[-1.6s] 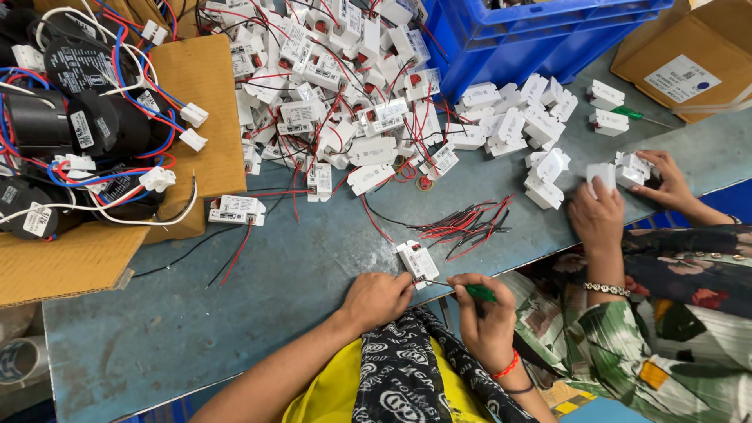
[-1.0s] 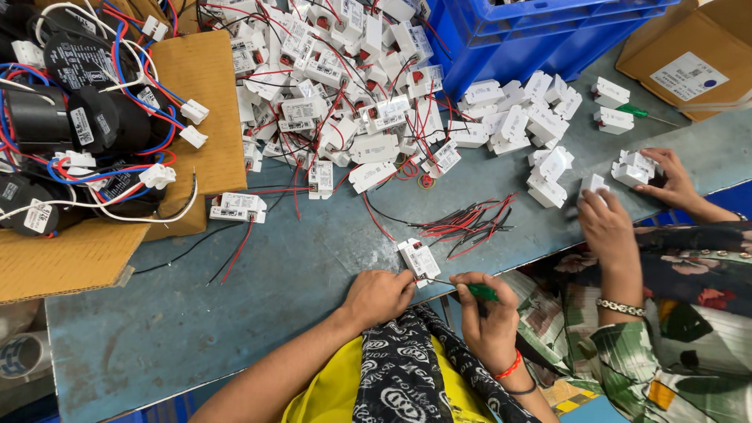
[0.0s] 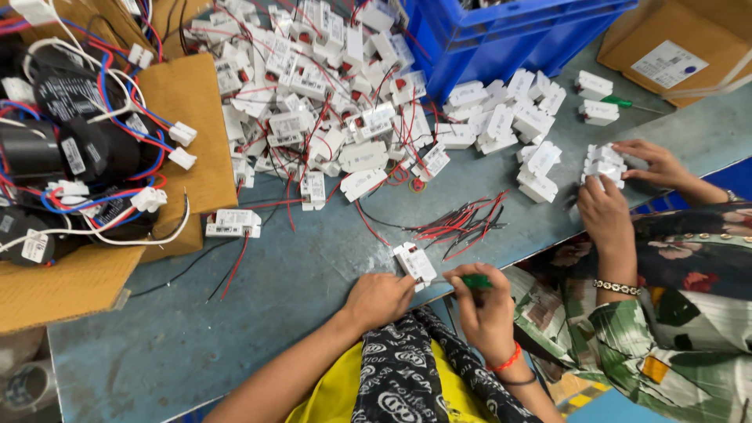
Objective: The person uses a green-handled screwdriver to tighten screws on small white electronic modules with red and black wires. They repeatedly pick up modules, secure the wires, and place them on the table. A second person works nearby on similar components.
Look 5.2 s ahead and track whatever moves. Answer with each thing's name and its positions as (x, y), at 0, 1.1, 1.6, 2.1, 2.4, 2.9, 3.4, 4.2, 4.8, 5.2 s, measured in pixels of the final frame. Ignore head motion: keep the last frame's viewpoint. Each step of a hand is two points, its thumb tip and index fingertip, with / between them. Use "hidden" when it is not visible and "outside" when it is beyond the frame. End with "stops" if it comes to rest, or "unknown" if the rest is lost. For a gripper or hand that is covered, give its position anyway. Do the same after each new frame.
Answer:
green-handled screwdriver: (474, 281) (520, 309) (529, 295) (494, 282) (496, 297) (475, 298) (466, 295) (459, 295) (456, 293) (460, 286)
short black wire: hidden hidden (352, 266) (369, 272) (380, 277) (399, 284) (398, 285) (399, 288) hidden hidden
left hand: (413, 290)/(408, 287) (419, 250)/(414, 241) (334, 277)/(329, 269) (366, 267)/(359, 259) (360, 268)/(354, 261) (400, 286)/(396, 284) stops
right hand: (460, 285)/(481, 266) (502, 311)/(533, 291) (504, 292)/(540, 275) (476, 280)/(505, 263) (475, 295)/(509, 278) (456, 297)/(486, 279) (450, 296)/(477, 278) (442, 295)/(465, 280) (440, 293)/(462, 277) (445, 290)/(469, 270)

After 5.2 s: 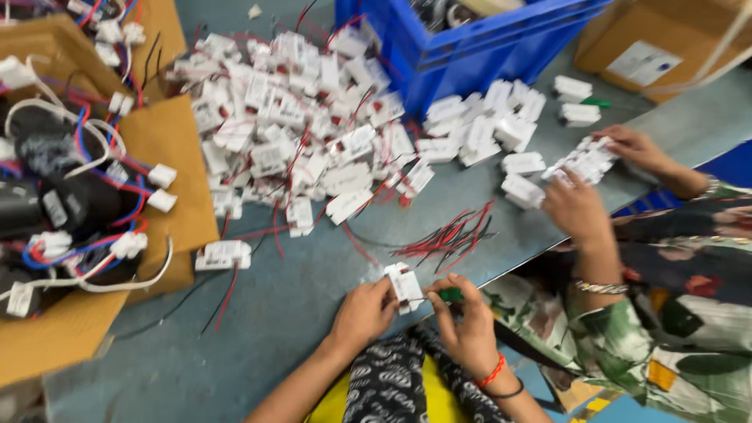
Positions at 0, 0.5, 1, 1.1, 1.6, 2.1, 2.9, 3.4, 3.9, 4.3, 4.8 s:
green-handled screwdriver: (448, 295) hidden hidden hidden hidden hidden (435, 284) (435, 284) (442, 279) (440, 283) (433, 285)
white electronic module: (403, 287) (400, 293) (401, 288) (402, 286) (405, 284) (400, 286) (249, 53) hidden hidden hidden hidden
white electronic module: (437, 149) (437, 149) (437, 149) (437, 149) (437, 149) (437, 149) (437, 149) (437, 149) (450, 132) (481, 176) (385, 281)
left hand: (395, 304)/(390, 294) (397, 309)/(392, 307) (386, 316)/(382, 313) (386, 312)/(383, 311) (395, 309)/(387, 317) (395, 303)/(391, 315) (255, 48)/(254, 48) (453, 179)/(442, 164) (457, 146)/(456, 129) (483, 173)/(488, 155) (388, 280)/(389, 267)
right hand: (434, 300)/(454, 279) (417, 327)/(418, 279) (410, 315)/(414, 274) (412, 311)/(417, 271) (414, 308)/(421, 268) (418, 311)/(429, 261) (415, 285)/(423, 263) (415, 282)/(423, 264) (422, 274)/(430, 260) (420, 278)/(427, 264) (416, 284)/(420, 271)

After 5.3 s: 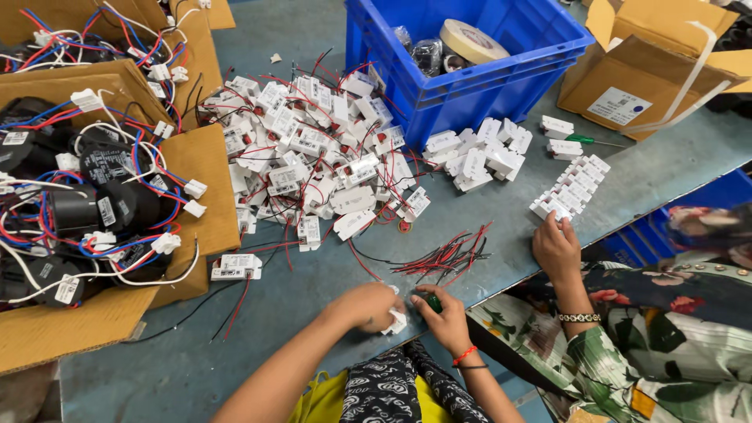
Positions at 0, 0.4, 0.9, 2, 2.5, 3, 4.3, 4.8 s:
green-handled screwdriver: (430, 302) (434, 299) (432, 302) (432, 300) (438, 303) (434, 302) (414, 320) (553, 307)
white electronic module: (391, 317) (396, 297) (396, 297) (396, 297) (396, 297) (396, 297) (387, 298) (395, 286)
white electronic module: (472, 165) (472, 165) (472, 165) (472, 165) (482, 166) (405, 254) (366, 316) (372, 313)
white electronic module with wires: (414, 204) (418, 199) (449, 217) hidden hidden hidden hidden hidden
left hand: (392, 319)/(398, 312) (431, 228)/(432, 216) (452, 226)/(441, 194) (418, 133)/(418, 110) (496, 168)/(499, 159) (403, 224)/(409, 237) (369, 331)/(344, 304) (374, 322)/(360, 305)
right hand: (415, 300)/(419, 290) (418, 297)/(423, 289) (419, 297)/(424, 290) (418, 297)/(422, 288) (422, 296)/(427, 287) (420, 298)/(422, 293) (395, 327)/(405, 298) (545, 306)/(545, 290)

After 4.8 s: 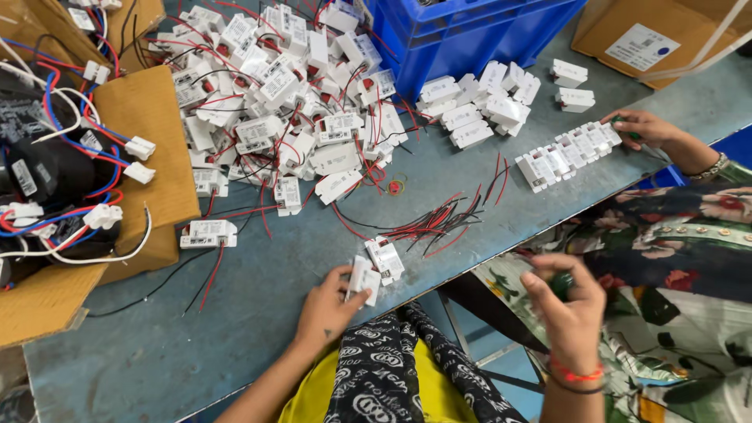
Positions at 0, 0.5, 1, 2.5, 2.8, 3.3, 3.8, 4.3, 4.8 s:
green-handled screwdriver: (559, 283) (468, 278) (469, 283) (469, 285) (435, 293) (421, 297) (418, 297) stops
left hand: (365, 291)/(350, 272) (384, 300)/(352, 246) (403, 239)/(403, 230) (350, 300)/(349, 297) (357, 301)/(356, 296) stops
right hand: (551, 282)/(552, 264) (489, 280)/(488, 267) (454, 281)/(476, 262) (444, 286)/(483, 261) (417, 296)/(447, 275) (406, 297)/(431, 279) (403, 299)/(427, 282) (402, 299)/(424, 284) (400, 297)/(420, 282)

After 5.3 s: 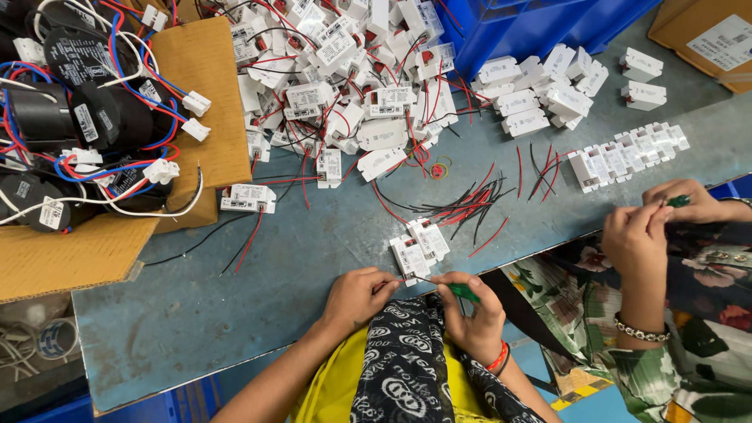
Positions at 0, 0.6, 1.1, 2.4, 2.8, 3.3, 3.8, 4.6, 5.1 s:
green-handled screwdriver: (461, 291) (466, 298) (464, 298) (458, 300) (484, 299) (519, 318) (519, 310) (523, 310) (468, 290)
short black wire: hidden hidden hidden hidden hidden hidden hidden (492, 170) (391, 280)
left hand: (396, 285)/(395, 281) (396, 285)/(395, 281) (398, 286)/(397, 282) (407, 286)/(395, 289) (403, 268)/(397, 265) (468, 204)/(467, 199) (453, 197)/(451, 193) (483, 177)/(480, 173) (396, 282)/(393, 278)
right hand: (442, 290)/(472, 281) (445, 295)/(475, 286) (443, 295)/(474, 285) (439, 295)/(465, 288) (460, 293)/(497, 286) (489, 308)/(534, 303) (490, 302)/(535, 296) (492, 301)/(539, 296) (448, 288)/(480, 276)

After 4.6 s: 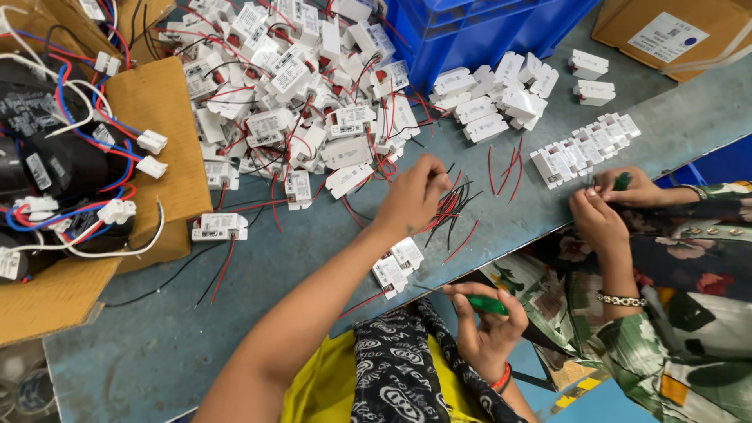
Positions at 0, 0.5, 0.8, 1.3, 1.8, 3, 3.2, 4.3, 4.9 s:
green-handled screwdriver: (485, 304) (432, 290) (430, 291) stops
short black wire: (448, 172) (363, 289) (367, 287) (366, 285) (367, 286) (371, 288) stops
left hand: (439, 179)/(437, 175) (367, 291)/(365, 288) (368, 288)/(366, 286) (370, 287)/(367, 284) (370, 287)/(366, 285) stops
right hand: (458, 299)/(497, 289) (415, 290)/(440, 275) (411, 290)/(434, 276) stops

